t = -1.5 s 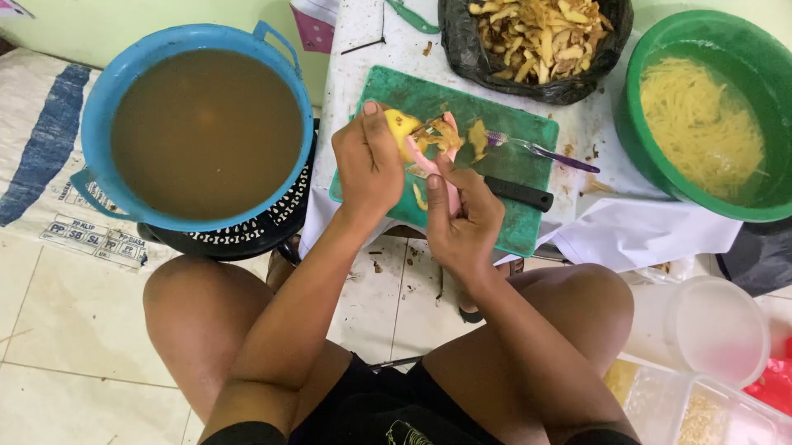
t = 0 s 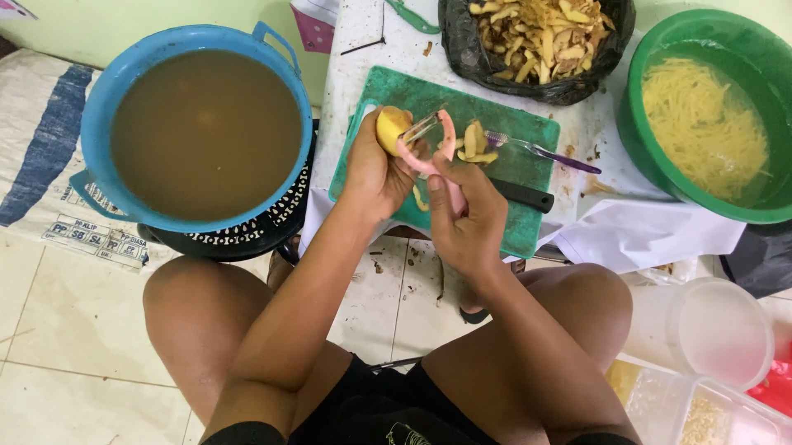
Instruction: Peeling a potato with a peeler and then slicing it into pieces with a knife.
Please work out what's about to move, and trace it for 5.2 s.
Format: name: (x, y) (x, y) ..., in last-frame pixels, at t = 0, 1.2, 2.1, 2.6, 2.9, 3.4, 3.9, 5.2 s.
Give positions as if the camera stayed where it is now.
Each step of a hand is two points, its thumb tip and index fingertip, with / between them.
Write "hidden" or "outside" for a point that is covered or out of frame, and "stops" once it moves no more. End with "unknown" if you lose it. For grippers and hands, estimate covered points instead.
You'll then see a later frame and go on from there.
yellow potato: (394, 130) (405, 141) (387, 130) (398, 135) (402, 137) (401, 138) (407, 143) (386, 130)
pink Y-shaped peeler: (437, 161) (427, 169) (416, 171) (427, 172) (427, 165) (426, 168) (425, 161) (415, 169)
left hand: (379, 105)/(401, 118) (385, 110)/(406, 122) (349, 100)/(393, 112) (354, 113)/(400, 116) (364, 109)/(403, 115) (371, 114)/(383, 106) (376, 118)/(393, 124) (371, 102)/(413, 109)
right hand: (435, 176)/(434, 162) (427, 184)/(422, 164) (411, 189)/(410, 173) (421, 183)/(420, 165) (425, 180)/(422, 163) (423, 189)/(426, 176) (431, 179)/(425, 171) (416, 186)/(411, 167)

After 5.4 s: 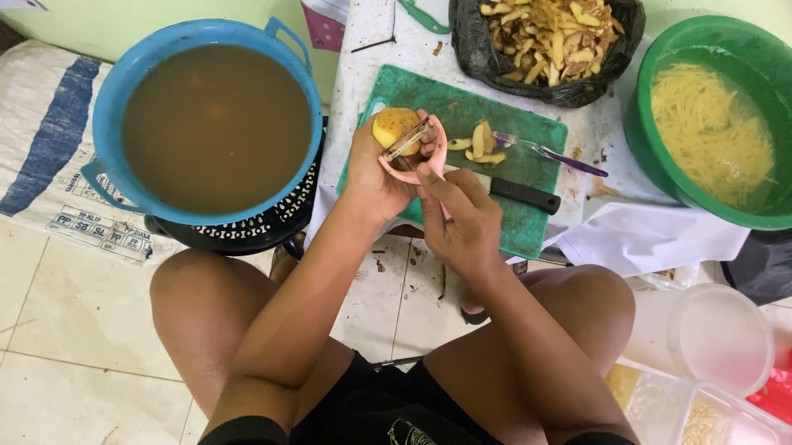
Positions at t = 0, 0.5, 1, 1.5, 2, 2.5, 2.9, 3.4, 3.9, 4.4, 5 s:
yellow potato: (397, 130) (408, 135) (404, 128) (412, 133) (394, 126) (412, 135) (422, 137) (415, 136) (412, 146) (407, 140) (407, 140)
pink Y-shaped peeler: (423, 167) (428, 166) (426, 168) (429, 165) (420, 170) (429, 163) (461, 141) (463, 138) (491, 128) (473, 133) (462, 150)
left hand: (378, 101)/(413, 115) (394, 117)/(427, 120) (377, 97)/(414, 108) (388, 113)/(418, 111) (369, 106)/(380, 103) (386, 109)/(396, 113) (390, 108)/(408, 106) (414, 104)/(422, 115) (416, 105)/(423, 113) (392, 104)/(413, 113) (378, 93)/(412, 111)
right hand: (423, 182)/(417, 165) (425, 181)/(421, 161) (424, 185)/(421, 164) (427, 179)/(423, 160) (417, 192)/(420, 175) (431, 182)/(430, 163) (469, 144)/(463, 144) (473, 152)/(466, 140) (495, 139)/(492, 128) (483, 146)/(479, 132) (466, 162)/(466, 139)

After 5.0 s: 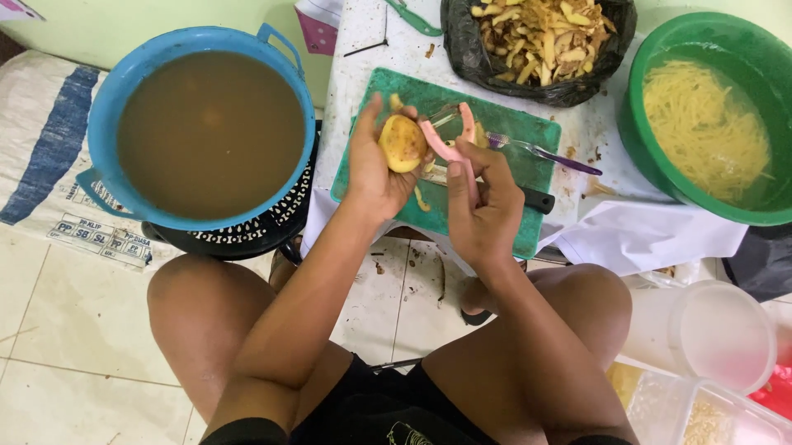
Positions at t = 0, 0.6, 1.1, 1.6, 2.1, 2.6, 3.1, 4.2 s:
yellow potato: (402, 143) (407, 134) (401, 131) (404, 139) (416, 138) (406, 142) (408, 144) (394, 115)
pink Y-shaped peeler: (457, 152) (427, 166) (426, 166) (425, 169) (430, 166) (421, 171) (440, 157) (460, 152)
left hand: (374, 97)/(407, 115) (383, 101)/(400, 105) (374, 102)/(398, 103) (381, 108)/(404, 112) (388, 113)/(417, 104) (381, 113)/(415, 115) (379, 105)/(428, 120) (391, 101)/(422, 97)
right hand: (461, 165)/(460, 141) (427, 181)/(424, 162) (428, 182)/(424, 160) (425, 185)/(423, 162) (428, 181)/(426, 160) (419, 186)/(415, 169) (439, 179)/(436, 165) (462, 170)/(463, 148)

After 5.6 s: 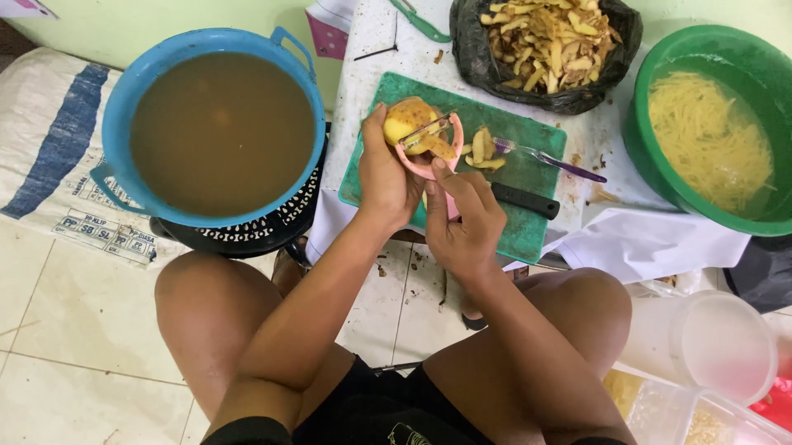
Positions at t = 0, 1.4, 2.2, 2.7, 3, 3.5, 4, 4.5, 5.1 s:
yellow potato: (410, 125) (395, 130) (400, 139) (401, 138) (410, 142) (409, 142) (414, 131) (426, 135) (405, 138)
pink Y-shaped peeler: (437, 163) (417, 166) (424, 170) (425, 163) (427, 168) (430, 163) (433, 154) (437, 150) (445, 144)
left hand: (377, 109)/(410, 111) (372, 107)/(409, 103) (369, 125)/(397, 122) (372, 121)/(401, 125) (379, 127)/(402, 128) (384, 123)/(403, 133) (378, 98)/(422, 123) (383, 112)/(420, 145) (383, 104)/(418, 135)
right hand: (433, 179)/(433, 160) (415, 182)/(413, 165) (420, 185)/(419, 164) (425, 178)/(423, 165) (424, 184)/(424, 166) (428, 178)/(428, 162) (430, 167)/(427, 153) (438, 164)/(433, 161) (450, 155)/(447, 145)

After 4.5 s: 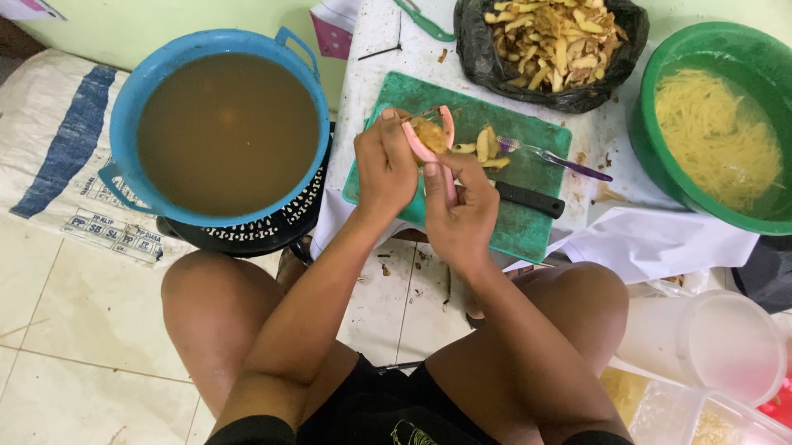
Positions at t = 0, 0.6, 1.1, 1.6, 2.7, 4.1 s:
yellow potato: (424, 136) (404, 139) (400, 134) (419, 153) (419, 128) (415, 132)
left hand: (382, 113)/(419, 146) (382, 106)/(417, 137) (371, 103)/(411, 120) (396, 111)/(416, 151) (387, 102)/(419, 116) (432, 173)/(425, 127)
right hand: (437, 165)/(432, 162) (448, 156)/(446, 146) (428, 172)/(424, 150) (445, 162)/(438, 154) (432, 171)/(430, 150) (434, 175)/(430, 152)

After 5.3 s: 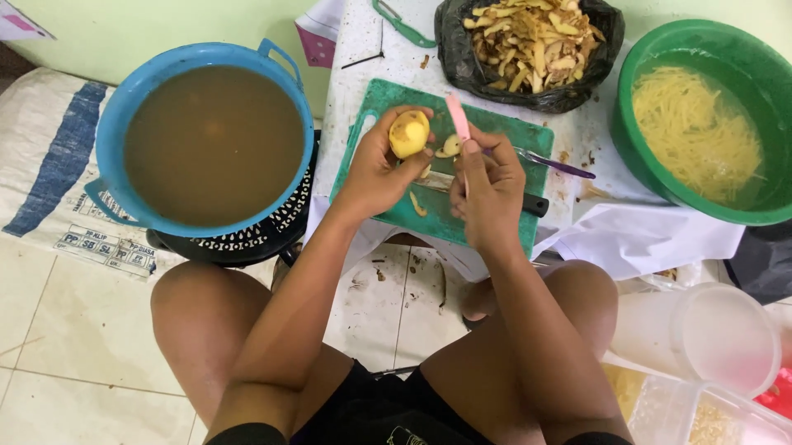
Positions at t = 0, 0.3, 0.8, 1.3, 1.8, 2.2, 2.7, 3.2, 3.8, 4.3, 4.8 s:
yellow potato: (410, 133) (402, 125) (408, 130) (405, 141) (400, 132) (393, 138) (383, 120) (386, 131) (395, 139) (398, 150) (386, 134)
pink Y-shaped peeler: (460, 130) (442, 148) (425, 161) (420, 166) (416, 165) (412, 171) (408, 166) (406, 172) (409, 166) (415, 153) (412, 160)
left hand: (427, 155)/(430, 114) (406, 167)/(416, 94) (379, 100)/(418, 118) (393, 105)/(412, 133) (375, 100)/(413, 104) (366, 113)/(397, 121) (348, 98)/(398, 107) (365, 101)/(391, 122) (374, 112)/(390, 135) (364, 116)/(392, 148) (369, 107)/(388, 126)
right hand: (476, 144)/(465, 134) (450, 161)/(442, 145) (427, 174)/(421, 155) (421, 181)/(416, 158) (418, 180)/(411, 160) (414, 185)/(406, 163) (405, 178)/(401, 158) (406, 184)/(398, 163) (409, 178)/(399, 163) (424, 167)/(416, 158) (414, 179)/(409, 167)

